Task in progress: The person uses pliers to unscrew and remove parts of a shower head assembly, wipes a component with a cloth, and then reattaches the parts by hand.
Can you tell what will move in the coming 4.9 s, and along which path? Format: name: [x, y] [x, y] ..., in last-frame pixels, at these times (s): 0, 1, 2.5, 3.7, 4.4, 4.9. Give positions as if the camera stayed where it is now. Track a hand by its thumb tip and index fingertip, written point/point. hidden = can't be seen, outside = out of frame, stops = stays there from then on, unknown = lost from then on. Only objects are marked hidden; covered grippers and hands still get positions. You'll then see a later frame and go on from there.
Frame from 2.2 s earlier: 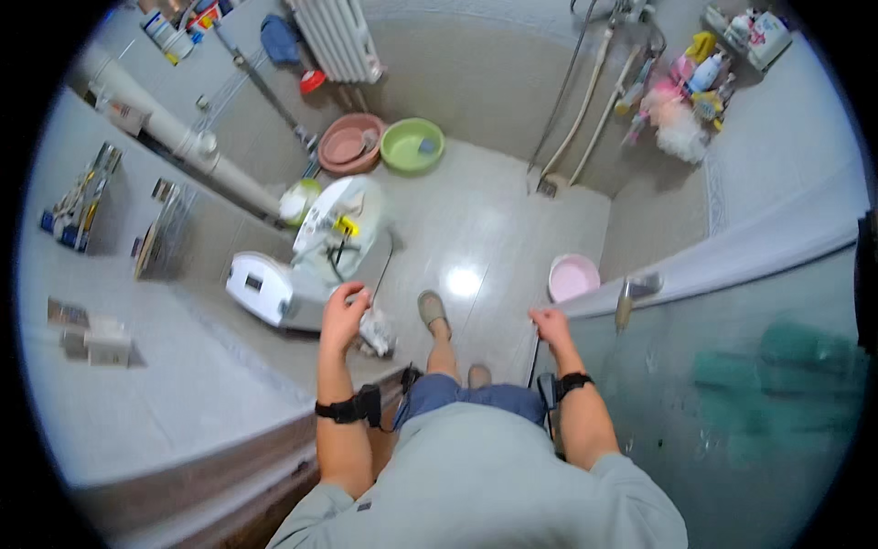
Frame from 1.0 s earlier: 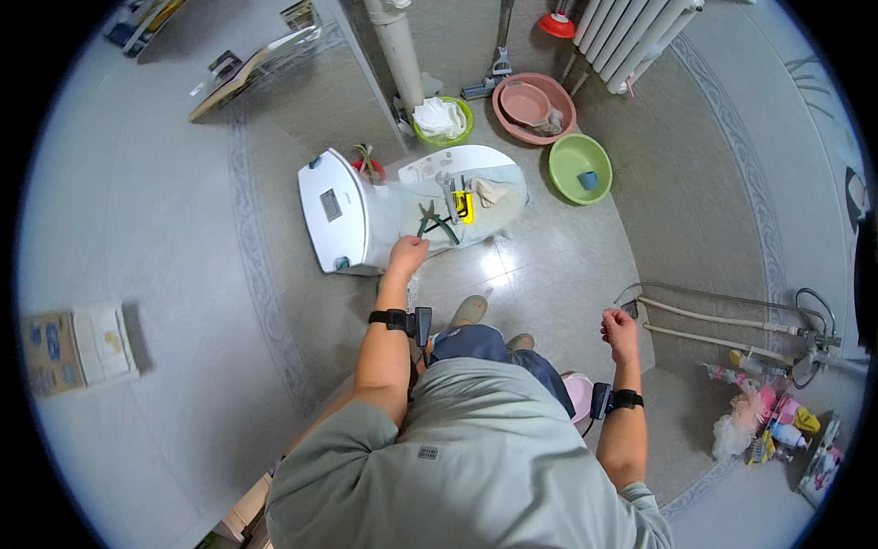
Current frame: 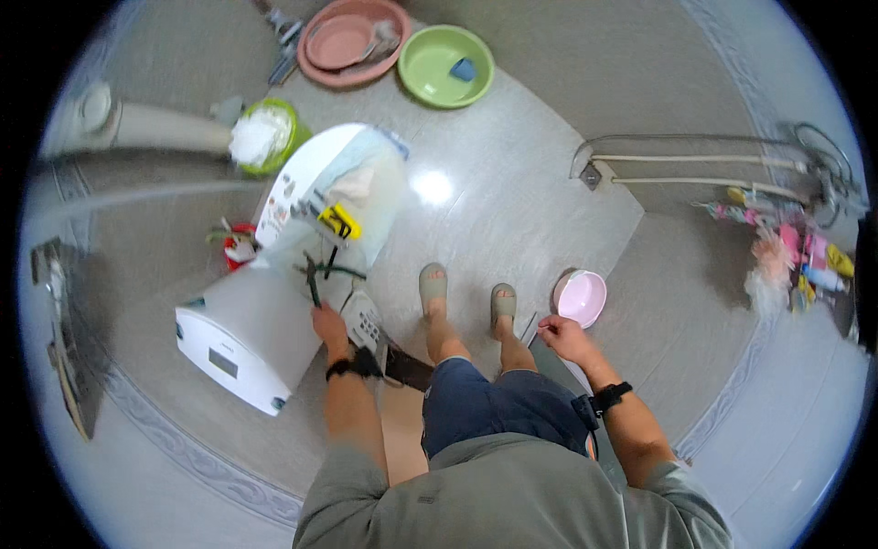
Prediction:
green-handled pliers: [318, 270] [794, 189] [801, 175] [800, 163] [798, 168] [798, 178]
left hand: [324, 299]/[322, 305] [786, 191]/[776, 197] [793, 165]/[787, 174] [792, 141]/[781, 144] [792, 149]/[782, 152] [792, 177]/[783, 185]
right hand: [540, 332]/[541, 327] [785, 219]/[777, 221] [793, 199]/[791, 203] [792, 173]/[789, 173] [789, 184]/[785, 184] [796, 209]/[790, 201]

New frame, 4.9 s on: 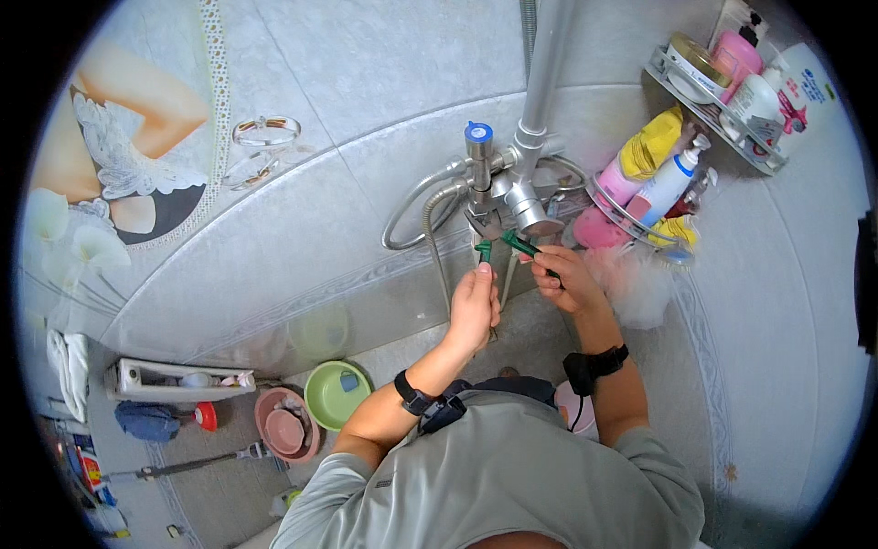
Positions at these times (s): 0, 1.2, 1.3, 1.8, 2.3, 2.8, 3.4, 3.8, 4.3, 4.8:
green-handled pliers: [494, 237] [479, 239] [478, 239] [474, 234] [476, 236] [495, 238] [495, 233] [492, 233] [492, 236] [476, 237]
left hand: [484, 263]/[495, 279] [459, 259]/[465, 278] [454, 256]/[459, 276] [447, 242]/[445, 264] [449, 249]/[451, 269] [485, 262]/[497, 277] [495, 259]/[508, 274] [491, 258]/[500, 279] [487, 262]/[495, 282] [452, 251]/[452, 274]
right hand: [539, 254]/[526, 258] [512, 268]/[503, 270] [507, 270]/[500, 274] [489, 273]/[481, 274] [494, 279]/[488, 277] [538, 255]/[527, 256] [542, 246]/[526, 244] [536, 245]/[525, 247] [535, 250]/[525, 253] [497, 277]/[490, 274]

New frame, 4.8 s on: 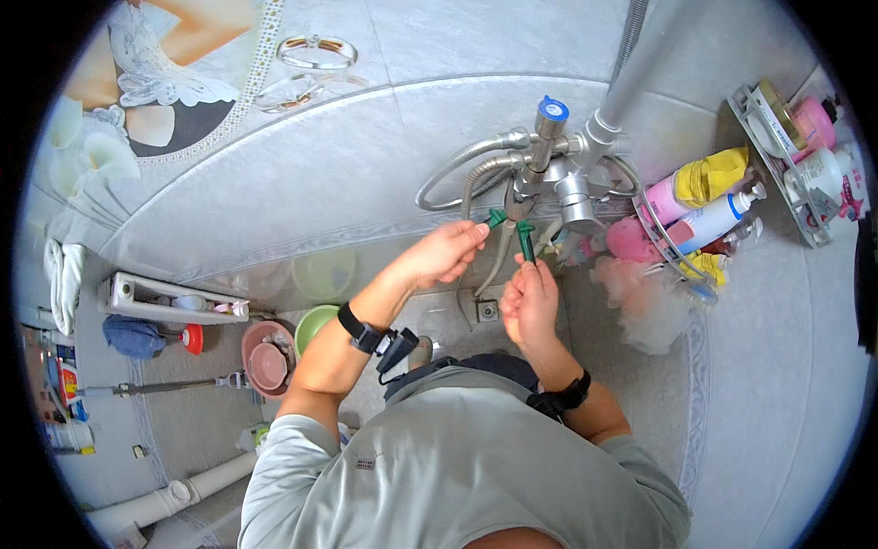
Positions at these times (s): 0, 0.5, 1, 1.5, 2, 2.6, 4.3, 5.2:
green-handled pliers: [513, 217] [509, 211] [487, 233] [552, 282] [554, 288] [553, 292] [558, 295] [559, 299]
left hand: [485, 225]/[479, 248] [477, 211]/[463, 221] [456, 244]/[446, 238] [535, 196]/[511, 176] [529, 193]/[504, 183] [527, 195]/[501, 188] [519, 187]/[499, 179] [526, 189]/[512, 181]
right hand: [525, 263]/[518, 258] [500, 258]/[495, 252] [485, 285]/[484, 282] [563, 320]/[567, 327] [569, 324]/[570, 330] [564, 326]/[567, 333] [567, 331]/[568, 338] [566, 335]/[565, 342]

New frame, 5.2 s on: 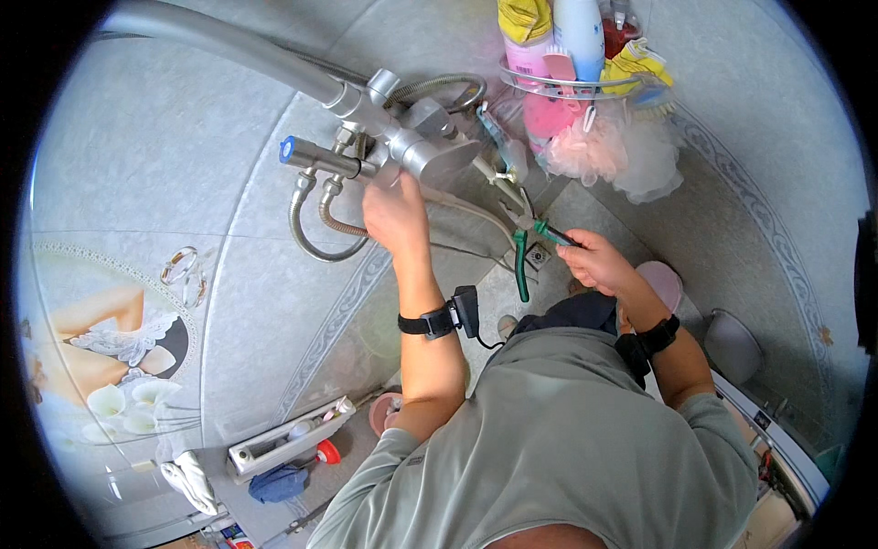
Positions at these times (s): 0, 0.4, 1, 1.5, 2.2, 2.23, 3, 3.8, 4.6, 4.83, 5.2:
green-handled pliers: [528, 224] [531, 226] [532, 222] [536, 220] [542, 220] [543, 221] [559, 219] [568, 212] stops
left hand: [406, 171]/[395, 174] [403, 174]/[391, 175] [407, 172]/[385, 184] [406, 178]/[387, 190] [406, 170]/[385, 186] [407, 171]/[386, 187] [414, 164]/[390, 186] [404, 172]/[383, 195] [410, 173]/[383, 190] [409, 171]/[385, 185] [407, 173]/[387, 193]
right hand: [561, 250]/[567, 256] [564, 251]/[569, 255] [564, 247]/[567, 251] [568, 247]/[571, 251] [575, 250]/[579, 254] [575, 250]/[579, 254] [589, 246]/[593, 250] [596, 242]/[600, 246] stops

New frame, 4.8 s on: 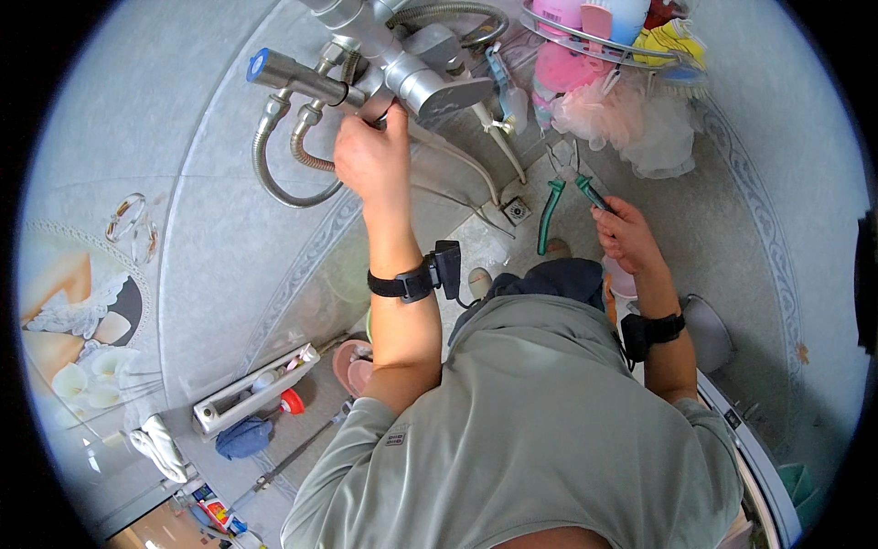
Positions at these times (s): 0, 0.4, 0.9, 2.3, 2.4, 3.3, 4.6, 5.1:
green-handled pliers: [568, 176] [574, 177] [571, 180] [524, 200] [496, 199] [343, 246] [337, 246] [333, 239]
beige hose with metal connector: [460, 154] [460, 154] [460, 154] [460, 154] [460, 154] [465, 141] [470, 133] [472, 139]
left hand: [400, 106]/[370, 119] [397, 107]/[372, 128] [398, 104]/[378, 122] [433, 152]/[404, 153] [424, 167]/[422, 166] [354, 259]/[366, 237] [344, 258]/[358, 241] [341, 251]/[354, 230]
right hand: [597, 209]/[600, 213] [601, 212]/[602, 216] [599, 215]/[600, 217] [566, 224]/[567, 227] [541, 223]/[543, 226] [418, 116]/[428, 87] [408, 115]/[423, 107] [412, 134]/[425, 106]

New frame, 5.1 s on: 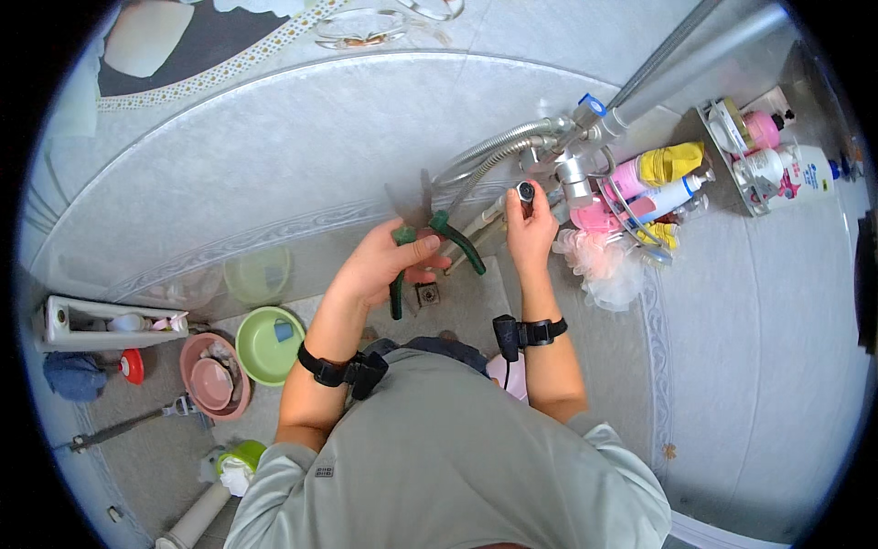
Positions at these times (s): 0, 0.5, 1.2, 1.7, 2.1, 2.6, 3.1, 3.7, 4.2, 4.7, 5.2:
green-handled pliers: [420, 224] [427, 234] [440, 240] [474, 257] [483, 246] [487, 246] [485, 247] [486, 244] [488, 241] [486, 248] [486, 251]
beige hose with metal connector: [484, 220] [482, 231] [495, 240] [490, 238] [495, 236] [496, 229] [498, 232] [490, 231] [491, 231] [488, 239] [496, 241]
black rubber washer: [525, 192] [512, 198] [505, 199] [499, 210] [508, 206] [529, 194] hidden hidden hidden hidden hidden
translucent gray sealing ring: hidden hidden hidden hidden hidden [502, 208] [500, 206] [525, 210] [526, 210] [512, 210] [511, 212]
left hand: [436, 239]/[436, 230] [442, 250]/[440, 243] [456, 255]/[449, 247] [457, 261]/[493, 241] [468, 253]/[509, 223] [472, 252]/[513, 220] [471, 251]/[508, 223] [471, 248]/[510, 218] [469, 243]/[513, 216] [468, 253]/[508, 224] [471, 254]/[506, 229]
right hand: [509, 195]/[524, 184] [498, 204]/[514, 186] [494, 205]/[502, 186] [491, 218]/[493, 196] [511, 211]/[507, 194] [536, 196]/[529, 186] [521, 221]/[523, 204] [532, 213]/[531, 209] [537, 215]/[529, 211] [520, 227]/[520, 216] [515, 224]/[521, 205]

